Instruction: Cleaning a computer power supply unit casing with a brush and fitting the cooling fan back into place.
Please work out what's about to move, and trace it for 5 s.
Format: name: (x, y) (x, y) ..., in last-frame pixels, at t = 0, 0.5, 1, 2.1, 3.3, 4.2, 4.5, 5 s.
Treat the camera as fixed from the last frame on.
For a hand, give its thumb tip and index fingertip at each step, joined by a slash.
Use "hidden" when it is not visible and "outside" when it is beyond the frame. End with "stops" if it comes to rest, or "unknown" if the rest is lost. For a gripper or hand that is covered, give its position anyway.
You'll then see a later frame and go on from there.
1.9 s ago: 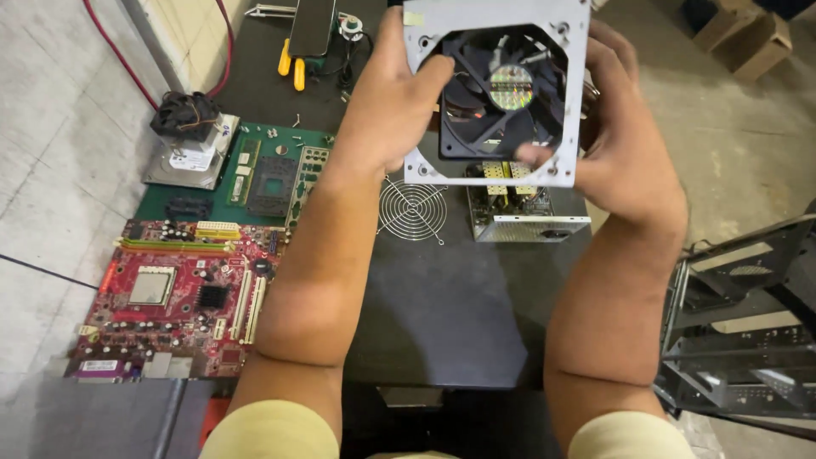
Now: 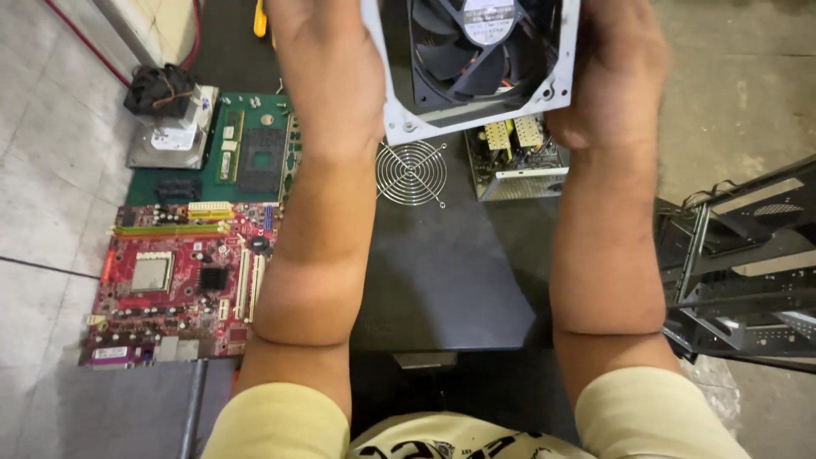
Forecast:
grey metal power supply cover: (469, 51) outside outside outside (514, 5) outside outside outside
black cooling fan: (485, 28) outside outside outside (509, 31) outside outside outside
right hand: outside/(595, 6) outside outside outside outside outside outside outside

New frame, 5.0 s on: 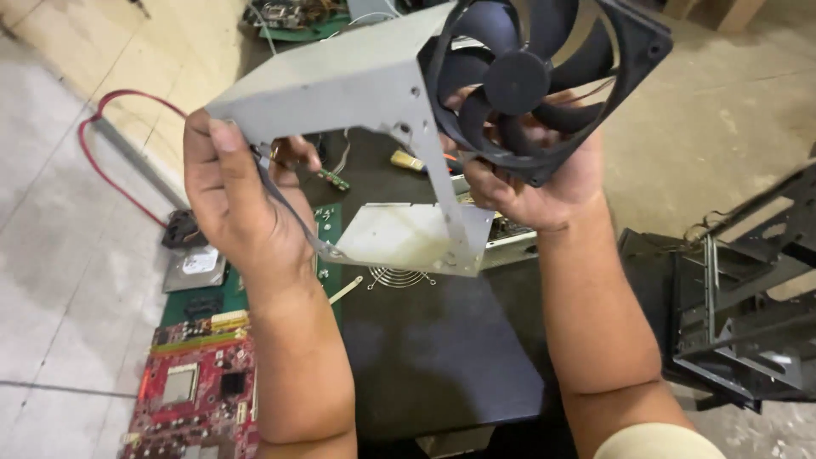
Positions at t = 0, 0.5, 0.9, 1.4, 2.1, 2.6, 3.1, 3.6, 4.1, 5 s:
grey metal power supply cover: (357, 143) (327, 151) (285, 140) (277, 157) (282, 166) (305, 151) (309, 146) (289, 163) (265, 176) (366, 182)
black cooling fan: (520, 82) (528, 112) (508, 142) (494, 156) (540, 69) (562, 57) (649, 57) (604, 121) (585, 124) (491, 158)
left hand: (221, 130)/(231, 126) (178, 145)/(173, 121) (130, 139)/(133, 127) (111, 155)/(121, 144) (112, 165)/(136, 168) (212, 135)/(227, 153) (224, 131)/(238, 143) (198, 140)/(217, 144) (187, 164)/(202, 192) (244, 120)/(266, 142)
right hand: (558, 95)/(451, 103) (547, 150)/(465, 130) (552, 179)/(397, 171) (531, 164)/(381, 173) (576, 64)/(548, 72) (625, 48)/(605, 46) (644, 59)/(665, 68) (493, 143)/(532, 173) (484, 135)/(516, 169) (558, 112)/(566, 99)

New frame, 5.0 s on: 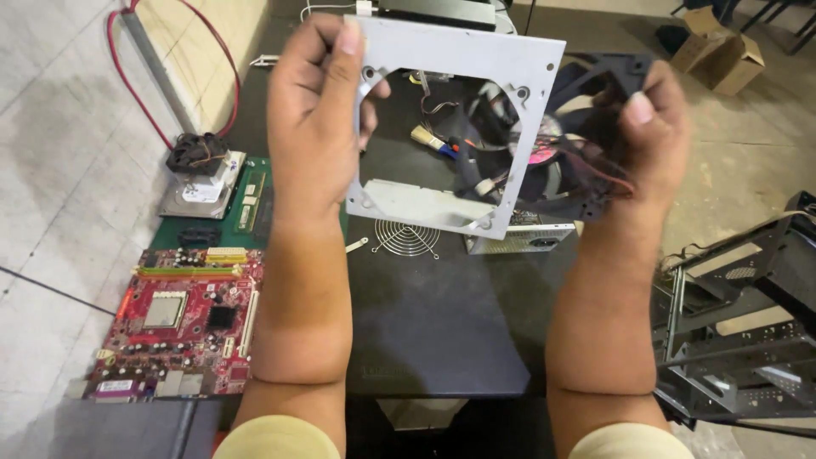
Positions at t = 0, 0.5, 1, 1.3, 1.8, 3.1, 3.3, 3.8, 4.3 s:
grey metal power supply cover: (449, 125) (482, 122) (472, 126) (457, 116) (454, 115) (450, 176) (442, 225) (418, 301) (414, 307)
black cooling fan: (546, 138) (478, 131) (469, 135) (455, 129) (453, 130) (435, 131) (419, 186) (425, 293) (419, 305)
left hand: (353, 31)/(361, 62) (389, 41)/(405, 60) (392, 41)/(403, 70) (373, 35)/(373, 77) (368, 33)/(374, 74) (357, 67)/(383, 52) (353, 156)/(382, 151) (360, 302)/(358, 270) (364, 298)/(364, 269)
right hand: (627, 104)/(630, 96) (555, 82)/(522, 82) (543, 104)/(510, 104) (551, 85)/(509, 80) (550, 84)/(480, 76) (476, 157)/(455, 160) (473, 203)/(454, 212) (460, 287)/(440, 285) (466, 287)/(436, 283)

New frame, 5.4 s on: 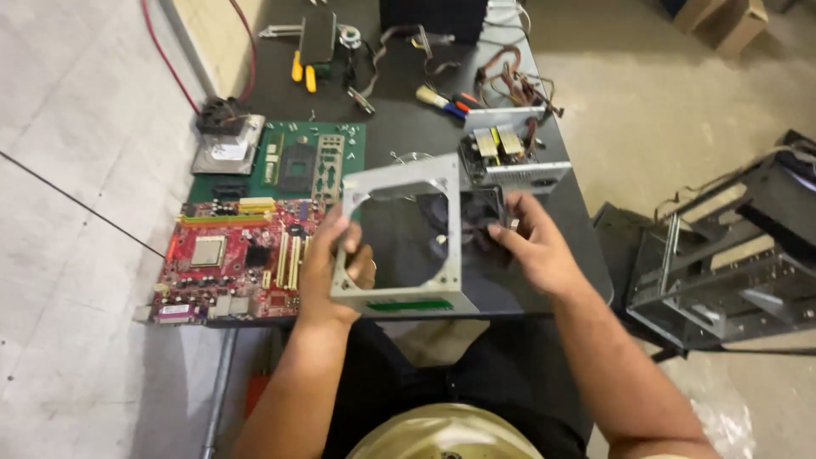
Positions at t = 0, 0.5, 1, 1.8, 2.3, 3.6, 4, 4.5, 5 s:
grey metal power supply cover: (402, 235) (422, 245) (424, 239) (411, 228) (428, 208) (457, 143) (449, 152) (447, 158) (448, 159)
black cooling fan: (464, 223) (447, 241) (428, 251) (429, 230) (441, 207) (459, 150) (448, 161) (446, 170) (445, 170)
left hand: (344, 220)/(355, 192) (377, 217)/(382, 210) (402, 257)/(405, 243) (393, 245)/(397, 226) (400, 198)/(400, 192) (409, 110)/(421, 136) (399, 127)/(415, 139) (399, 127)/(418, 131) (402, 130)/(397, 125)
right hand: (492, 227)/(495, 212) (478, 260)/(477, 248) (460, 262)/(452, 243) (486, 227)/(477, 223) (477, 198)/(467, 206) (507, 126)/(471, 117) (486, 101)/(442, 116) (493, 140)/(461, 147) (486, 144)/(458, 147)

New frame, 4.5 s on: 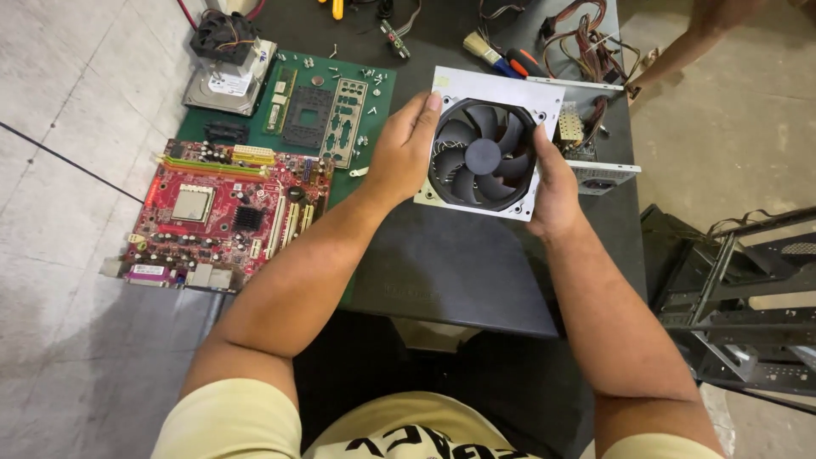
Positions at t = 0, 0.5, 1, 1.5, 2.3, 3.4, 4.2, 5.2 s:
left hand: (433, 95)/(457, 102) (436, 98)/(431, 86) (450, 106)/(458, 82) (425, 107)/(423, 97) (432, 110)/(428, 96) (431, 108)/(417, 99) (430, 110)/(442, 86) (436, 104)/(436, 92)

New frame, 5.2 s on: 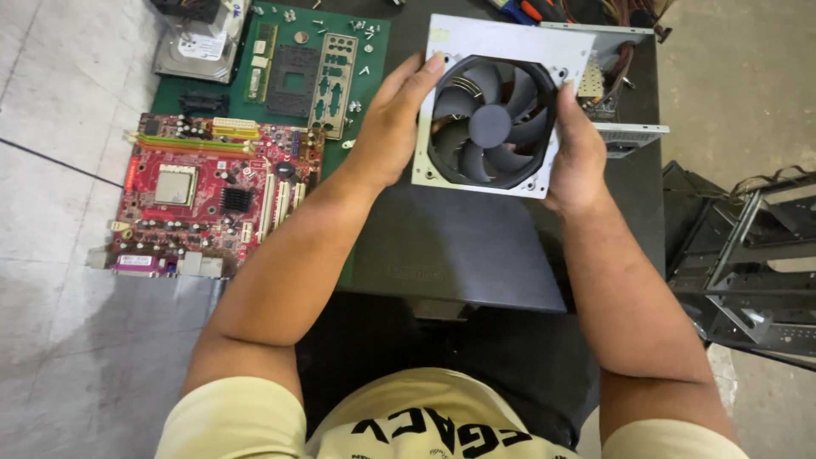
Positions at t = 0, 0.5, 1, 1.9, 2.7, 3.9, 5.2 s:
grey metal power supply cover: (498, 106) (497, 110) (485, 118) (477, 243) (467, 251) (455, 254) (412, 260)
black cooling fan: (490, 126) (488, 129) (481, 135) (475, 252) (464, 265) (453, 265) (411, 272)
left hand: (435, 66)/(435, 49) (444, 65)/(452, 47) (428, 65)/(436, 70) (428, 215)/(443, 204) (404, 227)/(429, 220) (397, 226)/(422, 211) (353, 240)/(372, 224)
right hand: (568, 90)/(521, 73) (564, 94)/(519, 79) (551, 97)/(499, 87) (527, 221)/(489, 221) (535, 236)/(503, 218) (507, 245)/(501, 207) (528, 191)/(512, 188)

